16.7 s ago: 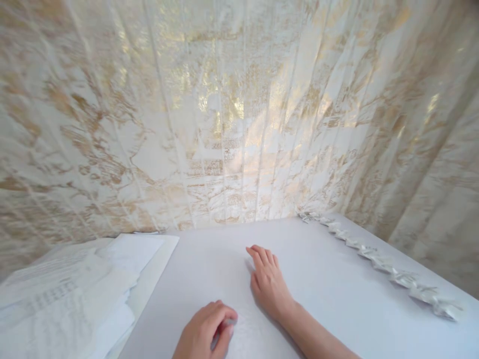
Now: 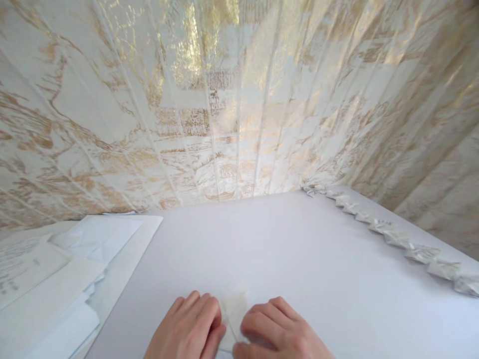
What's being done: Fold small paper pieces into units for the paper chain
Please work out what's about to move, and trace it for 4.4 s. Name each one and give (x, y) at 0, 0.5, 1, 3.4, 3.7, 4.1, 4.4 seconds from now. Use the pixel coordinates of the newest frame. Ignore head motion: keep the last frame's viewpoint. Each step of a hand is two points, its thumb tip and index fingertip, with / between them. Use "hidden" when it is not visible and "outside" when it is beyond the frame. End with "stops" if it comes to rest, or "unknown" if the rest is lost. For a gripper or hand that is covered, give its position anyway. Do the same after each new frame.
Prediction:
small white printed paper piece: (234, 321) (235, 316) (233, 317) (232, 333) (229, 333) (239, 336) (235, 351)

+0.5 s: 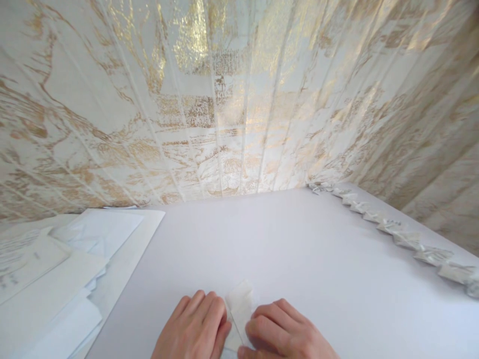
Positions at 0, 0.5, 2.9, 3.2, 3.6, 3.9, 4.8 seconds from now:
small white printed paper piece: (239, 315) (237, 315) (237, 332) (233, 332) (244, 336) (239, 349) outside

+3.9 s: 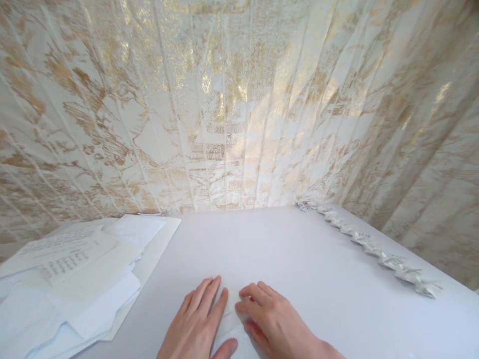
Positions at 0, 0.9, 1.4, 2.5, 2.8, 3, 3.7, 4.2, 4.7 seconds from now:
small white printed paper piece: (234, 317) (230, 326) (227, 338) (222, 315) (221, 316) (218, 319) (215, 320) (227, 314) (232, 318)
left hand: (225, 340)/(228, 295) (224, 328)/(230, 297) (222, 316)/(230, 297) (211, 309)/(209, 314) (211, 308)/(211, 311) (204, 308)/(210, 313) (197, 316)/(214, 314) (204, 315)/(215, 311) (219, 315)/(219, 306)
right hand: (252, 322)/(237, 315) (245, 325)/(235, 320) (231, 324)/(229, 326) (235, 305)/(232, 308) (230, 313)/(229, 305) (237, 312)/(227, 305) (214, 314)/(218, 297) (260, 303)/(249, 283) (246, 314)/(244, 283)

